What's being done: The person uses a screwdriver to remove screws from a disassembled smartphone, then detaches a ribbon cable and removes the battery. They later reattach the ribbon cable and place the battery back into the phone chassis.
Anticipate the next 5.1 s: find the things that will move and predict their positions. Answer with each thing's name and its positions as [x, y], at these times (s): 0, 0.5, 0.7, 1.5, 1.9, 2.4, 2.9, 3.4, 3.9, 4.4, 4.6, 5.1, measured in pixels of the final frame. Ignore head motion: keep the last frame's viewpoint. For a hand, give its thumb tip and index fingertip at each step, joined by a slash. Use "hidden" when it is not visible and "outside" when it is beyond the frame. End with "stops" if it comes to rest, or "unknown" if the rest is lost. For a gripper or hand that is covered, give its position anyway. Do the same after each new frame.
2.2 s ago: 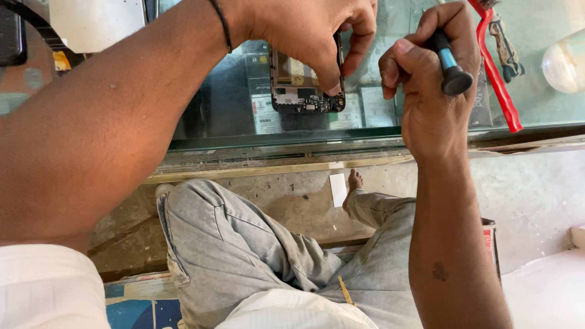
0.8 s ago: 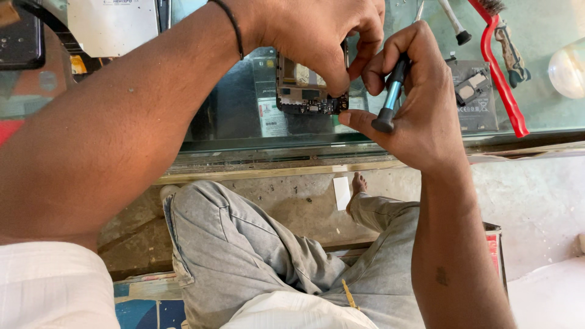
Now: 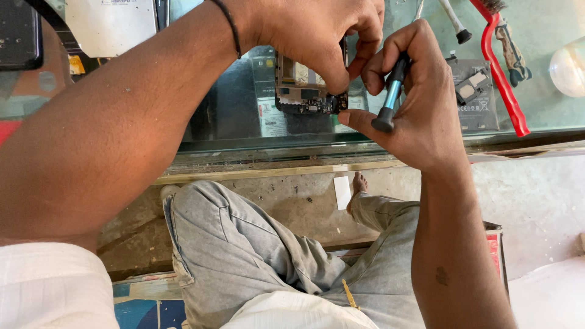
black and blue precision screwdriver: [399, 70] [398, 70] [398, 68] [408, 74] [460, 93] [440, 99] [450, 83] [426, 47] [438, 36] [450, 38] [437, 72] [407, 88]
black ribbon cable with orange ends: [344, 55] [344, 53] [345, 52] [348, 53] [350, 54] [342, 46] [353, 19] [350, 12] [353, 18] [348, 10] [342, 21] [342, 30]
open smartphone chassis: [311, 62] [310, 61] [310, 60] [304, 65] [316, 55] [313, 53] [315, 51] [314, 47] [317, 45] stops
left hand: [328, 96]/[343, 78] [327, 99]/[343, 78] [326, 97]/[342, 78] [339, 75]/[349, 76] [339, 93]/[345, 81] [327, 90]/[343, 79] [335, 76]/[359, 64] [350, 60]/[364, 50] [348, 61]/[351, 42] [351, 44]/[368, 33] [350, 64]/[356, 58] [345, 63]/[362, 54]
right hand: [342, 110]/[389, 66] [341, 109]/[385, 68] [343, 109]/[388, 66] [355, 95]/[402, 68] [500, 56]/[430, 78] [394, 89]/[394, 83] [428, 51]/[399, 58] [372, 32]/[400, 39] [366, 14]/[419, 24] [384, 39]/[425, 32] [379, 59]/[418, 58] [365, 73]/[394, 78]

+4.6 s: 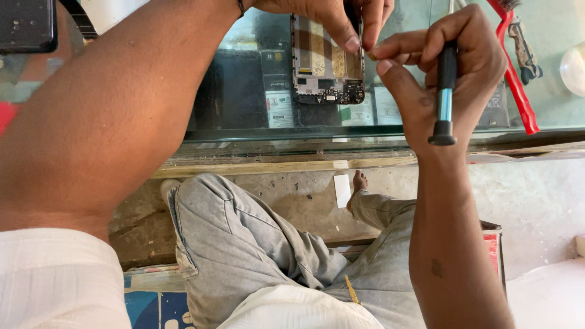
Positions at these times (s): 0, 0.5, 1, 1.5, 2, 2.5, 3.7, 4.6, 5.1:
black and blue precision screwdriver: [447, 71] [417, 87] [421, 79] [425, 73] [417, 82] [415, 70] [417, 26] [473, 32] [394, 154]
black ribbon cable with orange ends: [354, 18] [353, 28] [353, 28] [353, 25] [355, 26] [357, 27] [360, 31] [356, 43] [354, 50]
left hand: [359, 62]/[365, 56] [353, 61]/[370, 53] [352, 67]/[373, 52] [353, 66]/[373, 55] [353, 64]/[371, 54] [353, 67]/[371, 56] [350, 74]/[364, 57] [352, 86]/[370, 46] [342, 88]/[355, 75]
right hand: [390, 57]/[430, 56] [375, 71]/[404, 76] [373, 71]/[409, 71] [367, 66]/[410, 64] [383, 73]/[403, 77] [369, 69]/[402, 60] [355, 67]/[400, 25] [400, 63]/[459, 23] [368, 112]/[378, 107]

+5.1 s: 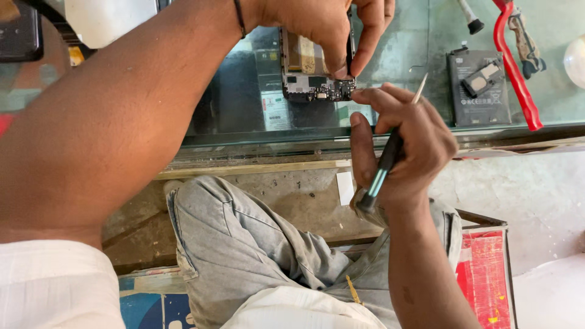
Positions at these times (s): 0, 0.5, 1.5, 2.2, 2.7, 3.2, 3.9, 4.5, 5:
black and blue precision screwdriver: [391, 151] [388, 162] stops
black ribbon cable with orange ends: [349, 46] [350, 41] [353, 40] [351, 39] [350, 32] stops
right hand: [364, 109]/[374, 103] [361, 116]/[381, 141] [355, 120]/[376, 145] stops

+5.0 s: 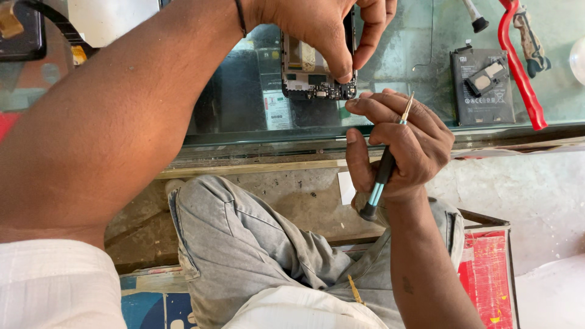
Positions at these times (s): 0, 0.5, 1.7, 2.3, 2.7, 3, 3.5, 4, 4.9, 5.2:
black and blue precision screwdriver: [387, 164] [385, 163] [391, 165] [388, 163] [393, 166] [416, 137] [390, 120] [391, 118] [403, 21] [402, 13]
black ribbon cable with orange ends: [349, 32] [352, 43] [360, 44] [354, 50] [362, 11] [363, 9] [360, 34] outside outside outside
left hand: [344, 89]/[347, 67] [343, 88]/[348, 68] [353, 82]/[367, 59] [351, 73]/[362, 65] [334, 73]/[356, 59] [337, 64]/[370, 39] [340, 39]/[337, 19] outside outside outside
right hand: [355, 120]/[379, 145] [354, 119]/[377, 145] [357, 123]/[381, 144] [353, 122]/[377, 144] [356, 127]/[379, 141] [368, 95]/[387, 96] [341, 103]/[363, 96] [340, 100]/[361, 95] [429, 20]/outside outside

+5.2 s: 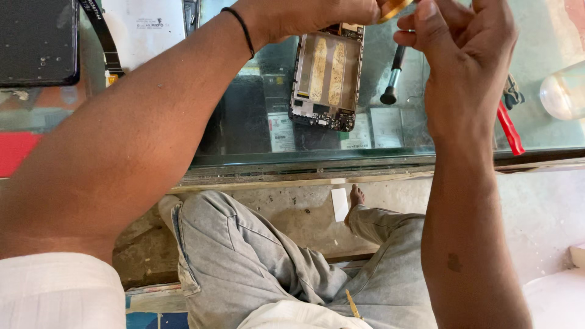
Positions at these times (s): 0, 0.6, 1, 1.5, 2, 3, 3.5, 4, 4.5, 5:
black ribbon cable with orange ends: [391, 9] [401, 17] [382, 25] [367, 31] [362, 43] [351, 65] [351, 65] [352, 67] [352, 67] [353, 59]
left hand: [373, 20]/[362, 19] [381, 21]/[379, 13] unknown
right hand: [417, 20]/[417, 0] [381, 23]/[387, 6] [401, 46]/[430, 13] [359, 88]/[390, 52] [356, 86]/[374, 58] [362, 108]/[364, 103] [373, 121]/[358, 105] [377, 119]/[358, 107] [372, 123]/[360, 107] [370, 125]/[361, 110]

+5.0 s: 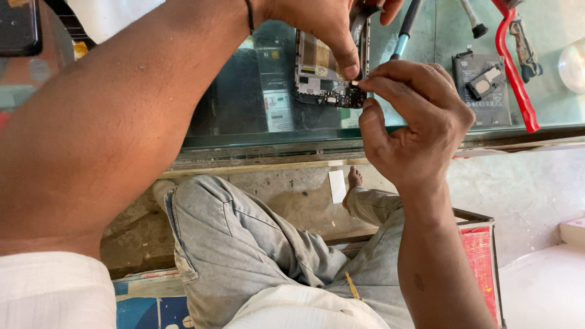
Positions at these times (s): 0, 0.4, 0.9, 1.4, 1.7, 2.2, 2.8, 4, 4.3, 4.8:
black ribbon cable with orange ends: [358, 29] [360, 26] [371, 26] [377, 53] [367, 51] [378, 62] [372, 73] [368, 69] [372, 78] [369, 69]
open smartphone chassis: [331, 46] [331, 46] [336, 42] [334, 46] [341, 46] [350, 53] [347, 73] [324, 62] [327, 59] [333, 53]
left hand: [353, 84]/[376, 35] [352, 81]/[377, 33] [344, 84]/[374, 33] [351, 84]/[366, 44] [345, 79]/[370, 57] [354, 88]/[376, 70] [350, 97]/[370, 87] [349, 85]/[375, 68] [352, 80]/[367, 72] [355, 60]/[371, 64]
right hand: [375, 103]/[367, 86] [377, 105]/[369, 84] [363, 98]/[371, 79] [368, 103]/[374, 78] [370, 101]/[377, 74] [379, 110]/[388, 81] [371, 128]/[384, 100] [355, 115]/[370, 84] stops

